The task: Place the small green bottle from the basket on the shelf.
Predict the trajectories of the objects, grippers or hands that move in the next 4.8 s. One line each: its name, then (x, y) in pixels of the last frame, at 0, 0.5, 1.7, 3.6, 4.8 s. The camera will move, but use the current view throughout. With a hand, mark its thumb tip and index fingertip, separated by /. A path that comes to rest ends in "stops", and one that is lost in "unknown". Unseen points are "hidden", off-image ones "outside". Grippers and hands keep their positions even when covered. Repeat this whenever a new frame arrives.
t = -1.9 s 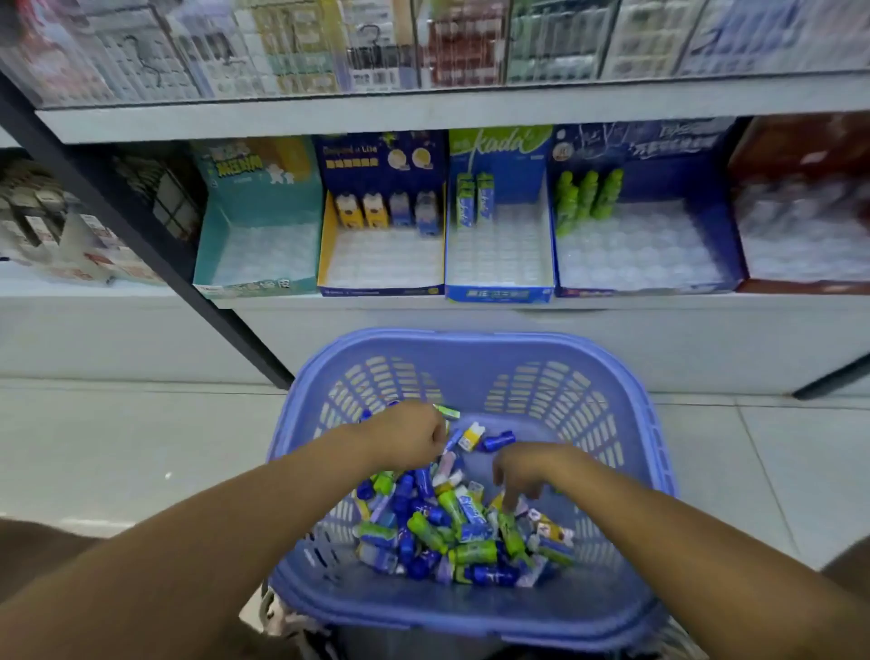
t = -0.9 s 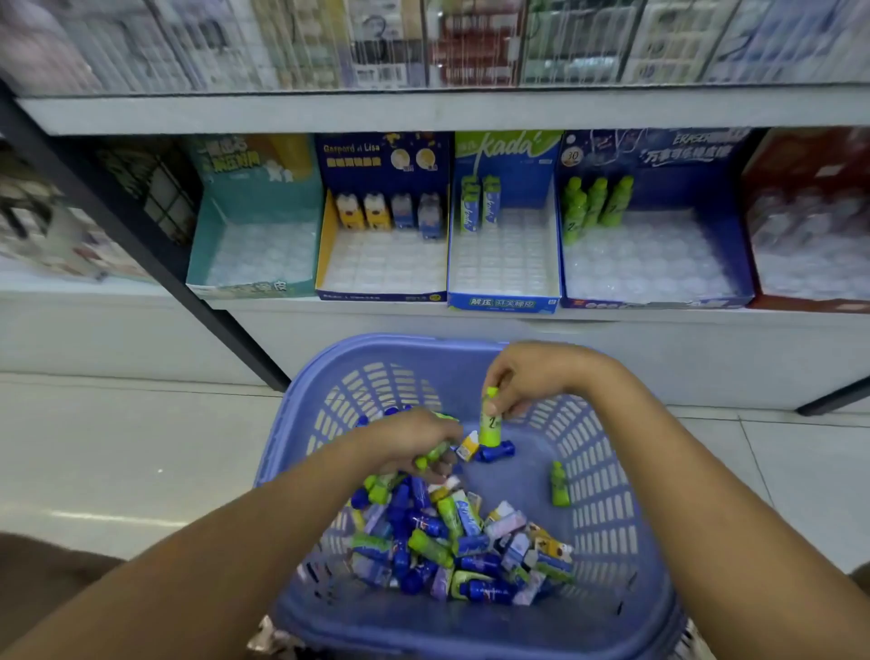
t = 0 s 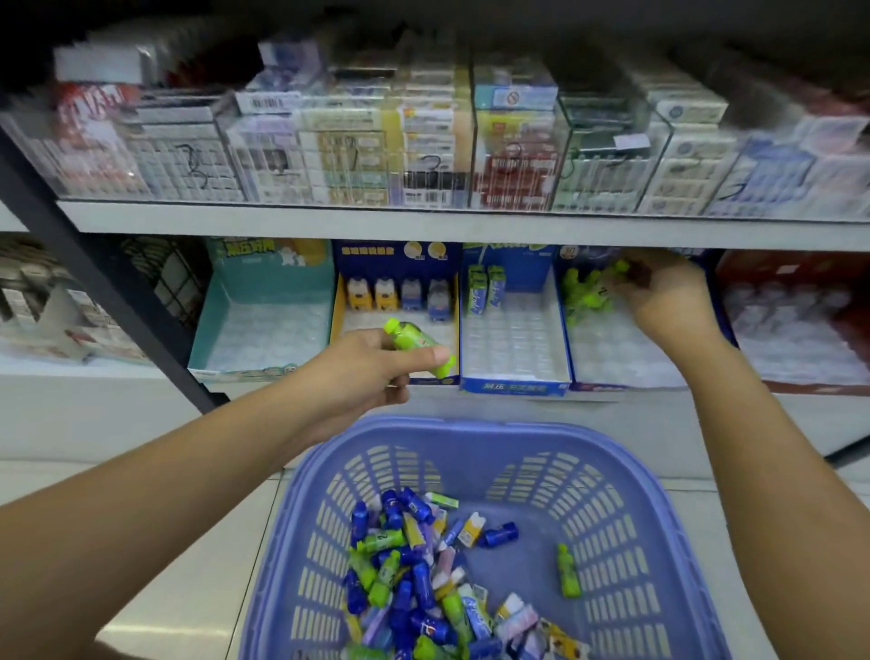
small green bottle: (602, 283) (593, 302) stops
small green bottle: (420, 347) (483, 356) (628, 291) (614, 294) (614, 294)
small green bottle: (567, 570) (567, 570) (567, 570) (543, 575) (600, 343)
left hand: (449, 352)/(438, 358) (499, 389)/(501, 383) (505, 435)/(513, 358) (453, 632)/(459, 575) (553, 370)/(562, 404)
right hand: (608, 277)/(612, 272) (592, 301)/(591, 274) (628, 292)/(641, 271) (542, 568)/(546, 567) (615, 340)/(621, 327)

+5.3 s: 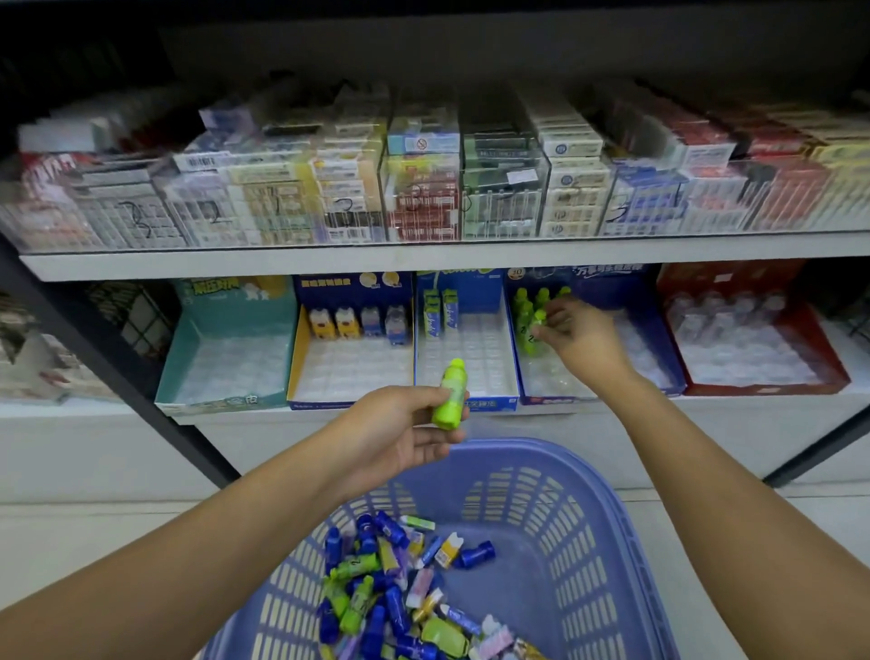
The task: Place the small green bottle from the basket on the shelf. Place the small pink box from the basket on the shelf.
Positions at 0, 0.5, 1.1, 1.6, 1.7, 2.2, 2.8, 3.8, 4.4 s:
small green bottle: (450, 395) (466, 378) (499, 338) (551, 334) stops
small pink and blue box: (492, 644) (492, 644) (492, 644) (492, 644) (492, 644) (492, 644) (482, 647) (474, 522) (556, 353)
small pink and blue box: (420, 588) (420, 588) (420, 588) (420, 588) (420, 588) (420, 588) (420, 588) hidden (503, 412)
left hand: (450, 391)/(471, 403) (478, 402)/(462, 382) (473, 407)/(462, 365) (457, 436)/(467, 377) (458, 436)/(467, 376) (455, 463)/(463, 420) outside/(413, 632) (427, 561)/(419, 569) (502, 413)/(497, 415)
right hand: (531, 329)/(542, 312) (524, 335)/(538, 318) (501, 332)/(505, 320) (553, 327)/(556, 311) (550, 330)/(552, 313) (540, 342)/(551, 324) outside/(488, 620) (484, 525)/(471, 531) (559, 349)/(552, 332)

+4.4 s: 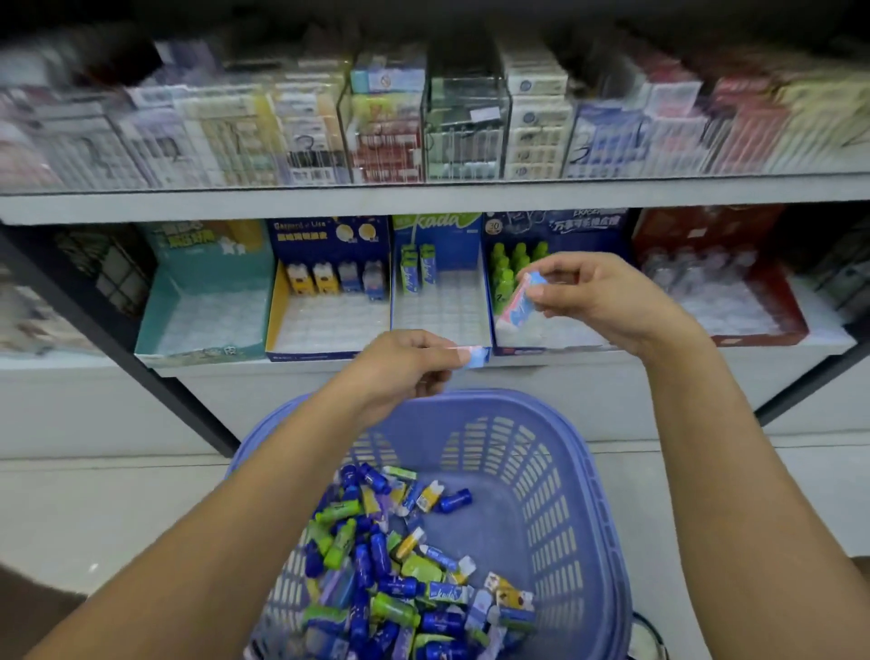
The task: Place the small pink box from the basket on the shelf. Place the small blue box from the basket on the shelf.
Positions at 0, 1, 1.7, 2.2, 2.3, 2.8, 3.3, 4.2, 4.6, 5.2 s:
small pink and blue box: (522, 299) (447, 248) (430, 250) hidden hidden hidden hidden hidden hidden hidden
small pink and blue box: (470, 357) (369, 316) (389, 299) (451, 260) (450, 266) stops
small blue and green box: hidden hidden hidden hidden hidden hidden hidden (416, 475) (436, 380) (466, 274)
small blue and green box: hidden hidden hidden hidden hidden hidden hidden (420, 498) (405, 388) (355, 328)
left hand: (469, 358)/(465, 360) (360, 319)/(368, 317) (380, 310)/(388, 304) (415, 388)/(424, 326) (414, 389)/(425, 326) (414, 390)/(424, 340) (379, 535)/(381, 514) (439, 498)/(434, 508) (421, 400)/(409, 418) (354, 325)/(377, 338)
right hand: (526, 297)/(519, 280) (448, 232)/(459, 232) (386, 299)/(382, 292) (456, 248)/(457, 245) (455, 255)/(455, 254) (446, 273)/(450, 254) (440, 538)/(452, 523) (391, 480)/(418, 492) (425, 362)/(426, 381) (463, 274)/(474, 258)

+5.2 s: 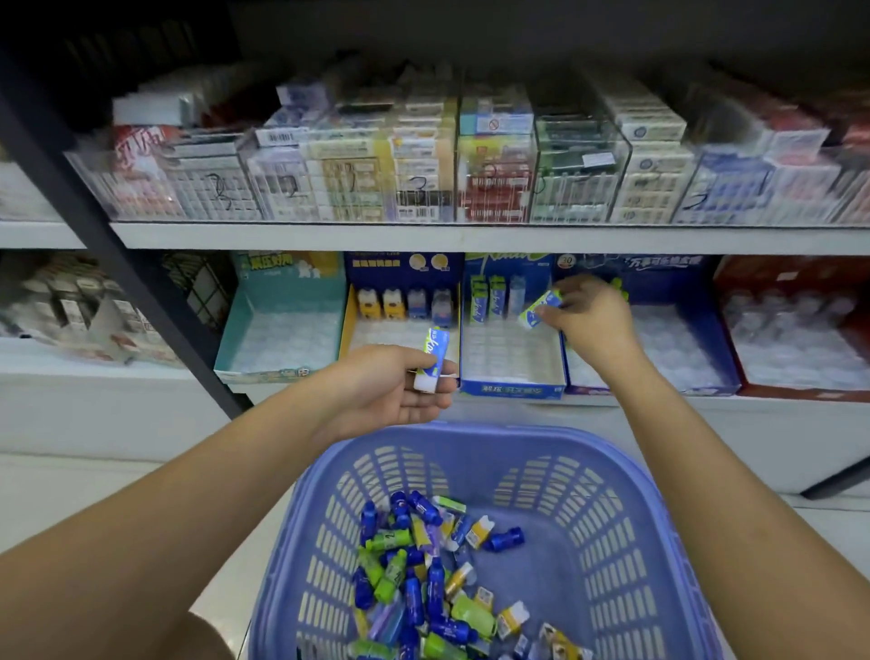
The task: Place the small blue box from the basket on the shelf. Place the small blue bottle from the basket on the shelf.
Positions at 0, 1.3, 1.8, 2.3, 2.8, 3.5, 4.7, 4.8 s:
small blue and green box: (540, 308) hidden hidden hidden (497, 308) stops
small blue and green box: (431, 359) (495, 304) (483, 308) (478, 318) stops
small blue bottle: hidden hidden hidden hidden hidden (437, 568) (573, 301) (566, 292)
left hand: (436, 357)/(460, 373) (472, 383)/(466, 346) (473, 422)/(487, 362) (472, 432)/(485, 367) (434, 524)/(431, 515) (424, 600)/(401, 612) (491, 389)/(483, 402) (488, 381)/(484, 393)
right hand: (539, 309)/(549, 292) (501, 294)/(506, 285) (487, 296)/(489, 285) (486, 316)/(487, 301) (466, 559)/(462, 530) (433, 586)/(440, 564) (574, 311)/(567, 282) (569, 297)/(562, 272)

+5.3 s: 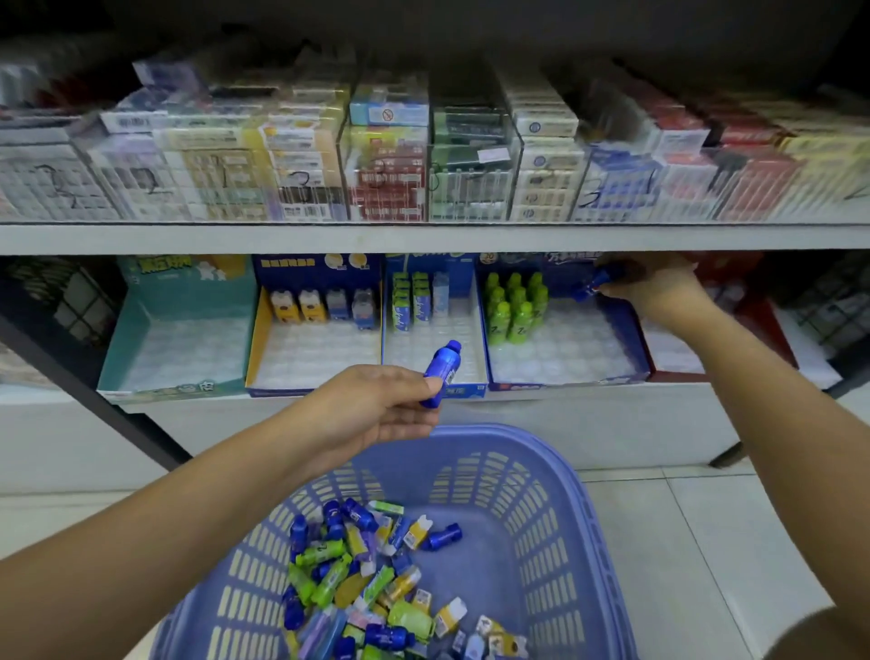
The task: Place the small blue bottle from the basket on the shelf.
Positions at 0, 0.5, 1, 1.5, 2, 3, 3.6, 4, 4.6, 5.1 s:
small blue bottle: (593, 283) (562, 281) (554, 289) hidden hidden hidden (556, 286) stops
small blue bottle: (440, 372) (456, 381) (457, 378) (509, 339) (557, 301) stops
small blue bottle: (443, 536) (443, 536) (443, 536) (443, 536) (443, 536) (443, 536) (443, 536) (433, 539) (439, 518) (505, 397)
small blue bottle: hidden hidden hidden hidden hidden hidden hidden (396, 636) (393, 544) (467, 408)
left hand: (441, 382)/(444, 394) (458, 393)/(460, 400) (458, 394)/(460, 397) (520, 365)/(497, 344) (559, 378)/(527, 342) (545, 406)/(539, 352) (368, 585)/(374, 566) (386, 636)/(380, 620) (402, 580)/(392, 575) (494, 418)/(499, 403)
right hand: (600, 291)/(597, 266) (568, 282)/(551, 275) (557, 294)/(543, 274) (512, 298)/(514, 318) (566, 295)/(555, 276) (555, 308)/(551, 287) (459, 508)/(455, 490) (465, 549)/(430, 515) (450, 531)/(434, 512) (506, 398)/(493, 377)

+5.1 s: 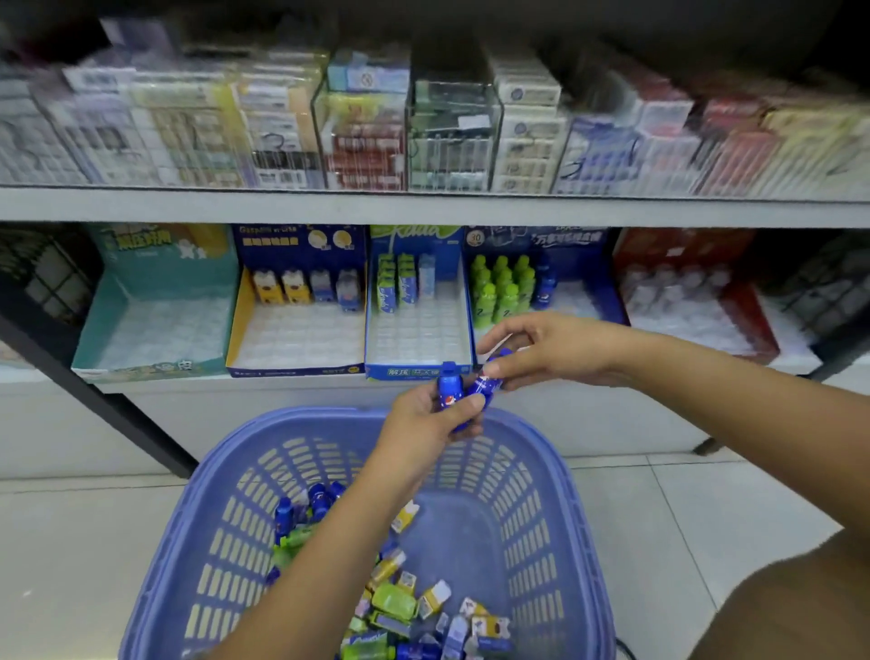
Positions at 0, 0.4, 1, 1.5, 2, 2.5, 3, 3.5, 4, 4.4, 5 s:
small blue bottle: (488, 377) (541, 318) (564, 270) stops
small blue bottle: (450, 388) (501, 331) (518, 321) (528, 324) (540, 319) (568, 284) stops
small blue bottle: (345, 497) (345, 497) (345, 497) (345, 497) (345, 497) (345, 497) (345, 497) (345, 497) (345, 497) (355, 495) (440, 429)
small blue bottle: (319, 502) (319, 502) (319, 502) (319, 502) (319, 502) (319, 502) (319, 502) (319, 502) (319, 502) (322, 492) (403, 457)
left hand: (477, 399)/(482, 383) (532, 340)/(528, 322) (533, 330)/(536, 328) (543, 333)/(540, 325) (546, 330)/(538, 316) (561, 358)/(558, 336) (558, 351)/(559, 339) (336, 545)/(334, 531) (305, 525)/(304, 507) (330, 496)/(304, 492) (404, 456)/(412, 446)
right hand: (488, 378)/(476, 357) (547, 307)/(546, 308) (570, 270)/(563, 256) (566, 273)/(563, 256) (545, 313)/(541, 302) (572, 279)/(571, 259) (565, 293)/(571, 267) (450, 496)/(445, 469) (369, 509)/(363, 496) (354, 501)/(363, 506) (430, 406)/(441, 414)

